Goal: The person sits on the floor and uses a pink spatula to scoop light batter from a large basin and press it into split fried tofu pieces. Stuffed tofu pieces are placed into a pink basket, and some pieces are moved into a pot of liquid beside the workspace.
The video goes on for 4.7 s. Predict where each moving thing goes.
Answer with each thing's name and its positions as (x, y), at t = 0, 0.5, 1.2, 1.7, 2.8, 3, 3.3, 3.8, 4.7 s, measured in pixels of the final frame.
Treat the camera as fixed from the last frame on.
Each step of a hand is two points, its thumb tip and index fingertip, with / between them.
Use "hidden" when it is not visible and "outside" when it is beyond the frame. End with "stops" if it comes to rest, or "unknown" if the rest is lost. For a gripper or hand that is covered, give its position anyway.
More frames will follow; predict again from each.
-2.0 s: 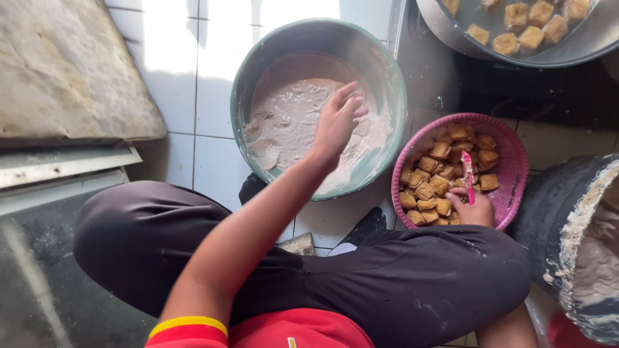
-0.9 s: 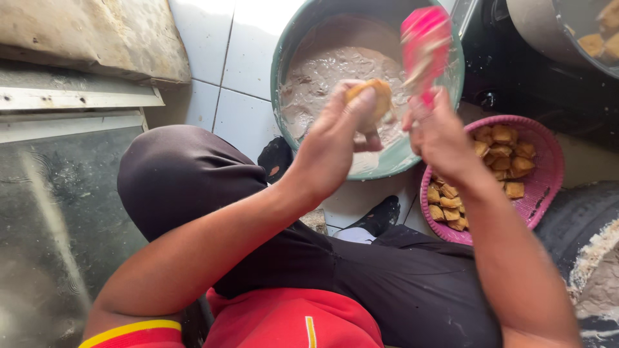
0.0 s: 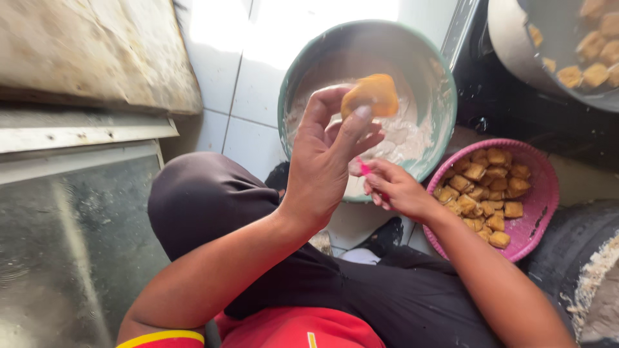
pink spatula: (364, 168) (491, 146) (460, 173) (462, 164) (483, 176) outside outside outside (614, 205)
fried tofu piece: (372, 97) (437, 187) (417, 147) (433, 152) (431, 176) (437, 173) (569, 98) hidden hidden
left hand: (359, 115)/(359, 100) (426, 173)/(429, 194) (421, 144)/(416, 149) (433, 193)/(428, 117) (438, 194)/(446, 135) (447, 188)/(457, 140) (587, 99)/(606, 64) (533, 119)/(588, 71) (486, 231)/(496, 205)
right hand: (369, 177)/(359, 176) (443, 204)/(458, 180) (478, 194)/(443, 197) (472, 188)/(476, 173) (505, 199)/(467, 208) outside/(605, 235) outside outside (543, 233)/(542, 224)

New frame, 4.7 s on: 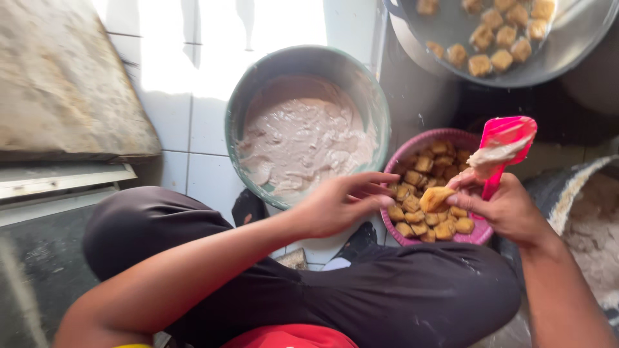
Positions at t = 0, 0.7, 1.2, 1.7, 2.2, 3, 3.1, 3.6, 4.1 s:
pink spatula: (499, 159) (422, 120) (395, 113) (376, 126) (388, 132) (406, 146) (440, 112) (548, 60) (447, 167)
fried tofu piece: (436, 198) (358, 158) (347, 125) (351, 131) (317, 125) (368, 175) (396, 138) hidden hidden
left hand: (385, 202)/(394, 179) (338, 154)/(347, 154) (337, 130)/(343, 132) (330, 139)/(354, 105) (331, 138)/(328, 110) (366, 195)/(366, 152) (358, 176)/(357, 138) (345, 167)/(352, 168) (352, 169)/(342, 170)
right hand: (452, 199)/(451, 191) (375, 164)/(374, 154) (391, 143)/(371, 149) (389, 146)/(376, 144) (404, 151)/(408, 140) (372, 192)/(376, 174) (397, 156)/(403, 138) (499, 92)/(504, 84) (424, 183)/(435, 173)

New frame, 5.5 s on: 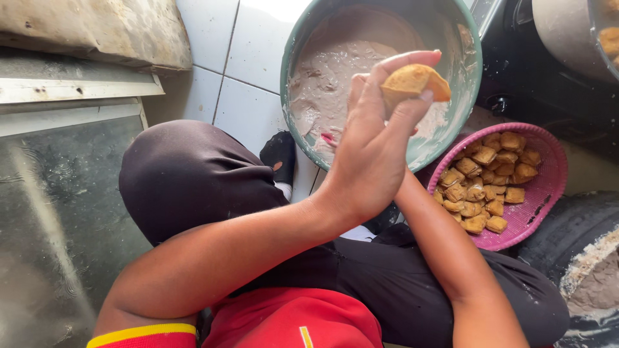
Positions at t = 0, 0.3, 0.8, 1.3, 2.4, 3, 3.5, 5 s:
pink spatula: (329, 139) (318, 148) (464, 127) (527, 153) (518, 163) (498, 193) (520, 173) (508, 193)
fried tofu piece: (414, 87) (405, 86) (393, 111) (474, 197) (495, 157) (484, 159) (477, 145) hidden
left hand: (420, 101)/(424, 65) (413, 98)/(401, 51) (389, 107)/(409, 100) (466, 193)/(464, 190) (486, 192)/(482, 131) (474, 166)/(498, 145) (479, 171)/(476, 138) (422, 189)/(425, 175)
right hand: (347, 131)/(338, 116) (340, 154)/(329, 142) (458, 163)/(455, 160) (490, 195)/(492, 179) (520, 190)/(534, 181) (515, 216)/(531, 208) (534, 203)/(493, 215) (473, 201)/(476, 200)

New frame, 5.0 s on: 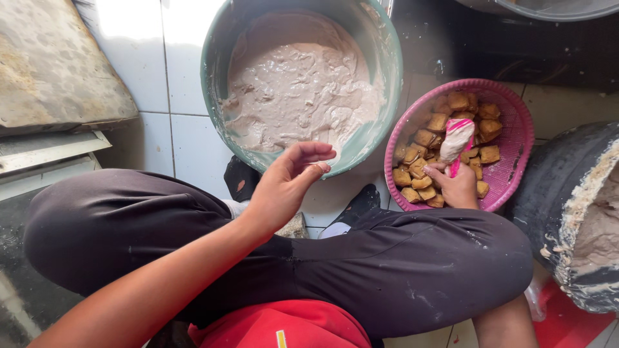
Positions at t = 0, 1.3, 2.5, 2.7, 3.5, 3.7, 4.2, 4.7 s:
pink spatula: (457, 147) (415, 92) (378, 135) (396, 133) (508, 105) outside outside (489, 136)
fried tofu piece: hidden (342, 141) (303, 136) (296, 137) (315, 125) (370, 96) hidden hidden
left hand: (321, 165)/(327, 151) (330, 140)/(331, 141) (328, 168)/(316, 105) (322, 157)/(300, 117) (333, 124)/(332, 119) (385, 93)/(378, 94) (407, 30)/(405, 18) (281, 118)/(294, 107)
right hand: (423, 164)/(428, 164) (378, 145)/(381, 140) (390, 161)/(408, 150) (399, 152)/(419, 143) (521, 144)/(464, 155) outside/(561, 149) outside (460, 163)/(472, 162)

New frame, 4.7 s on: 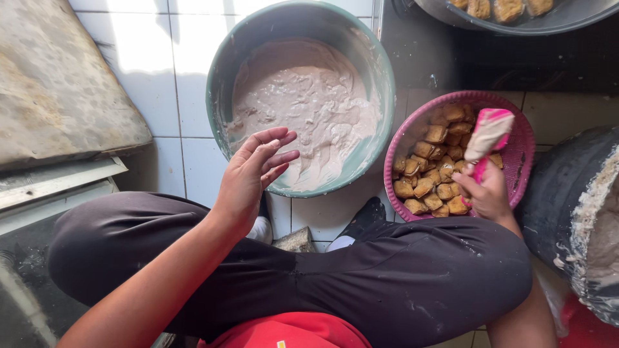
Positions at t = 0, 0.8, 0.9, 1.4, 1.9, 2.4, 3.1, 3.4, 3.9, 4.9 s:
pink spatula: (484, 147) (483, 118) (469, 127) (354, 141) (374, 132) (352, 175) (343, 150) (337, 170) (347, 188) outside
fried tofu piece: hidden (447, 143) (427, 158) (316, 192) (331, 201) (296, 169) (282, 175) (283, 179) (252, 170) (393, 77)
left hand: (271, 143)/(285, 130) (300, 157)/(314, 142) (317, 168)/(335, 152) (313, 194)/(307, 183) (317, 196)/(321, 191) (297, 167)/(299, 169) (278, 212)/(269, 135) (290, 194)/(282, 158) (259, 180)/(243, 157) (402, 81)/(383, 62)
right hand: (457, 174)/(468, 173) (453, 157)/(451, 144) (448, 172)/(443, 157) (328, 204)/(339, 180) (356, 192)/(354, 183) (363, 194)/(342, 211) (354, 175)/(356, 164) (351, 192)/(360, 177) (367, 208)/(371, 191) (616, 167)/(544, 178)

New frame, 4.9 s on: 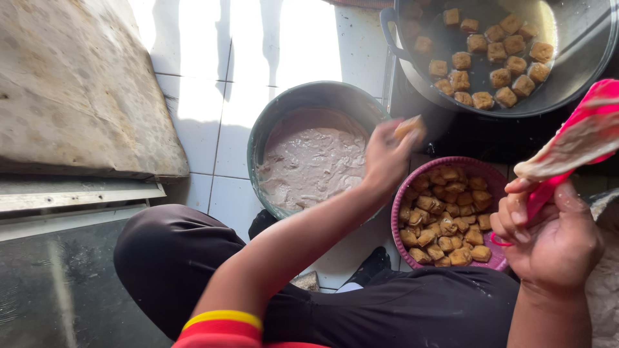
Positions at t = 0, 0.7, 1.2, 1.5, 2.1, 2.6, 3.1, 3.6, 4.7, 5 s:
pink spatula: (566, 159) (506, 203) (460, 191) (459, 197) (340, 192) (312, 219) (354, 185) (383, 175) (372, 176) (372, 175)
fried tofu piece: hidden hidden (437, 202) (431, 232) (362, 276) (363, 292) (346, 245) (362, 212) (320, 161) (327, 171)
left hand: (415, 132)/(400, 120) (331, 183)/(334, 173) (340, 206)/(344, 197) (377, 239)/(385, 223) (359, 275)/(370, 275) (364, 289)/(372, 288) (347, 242)/(343, 238) (350, 204)/(357, 202) (307, 167)/(318, 162) (303, 173)/(325, 164)
right hand: (569, 186)/(523, 194) (477, 215)/(480, 222) (433, 202)/(440, 202) (449, 236)/(442, 223) (366, 196)/(363, 193) (329, 220)/(327, 220) (356, 220)/(354, 214) (373, 215)/(372, 203) (390, 195)/(394, 184) (388, 197)/(394, 186)

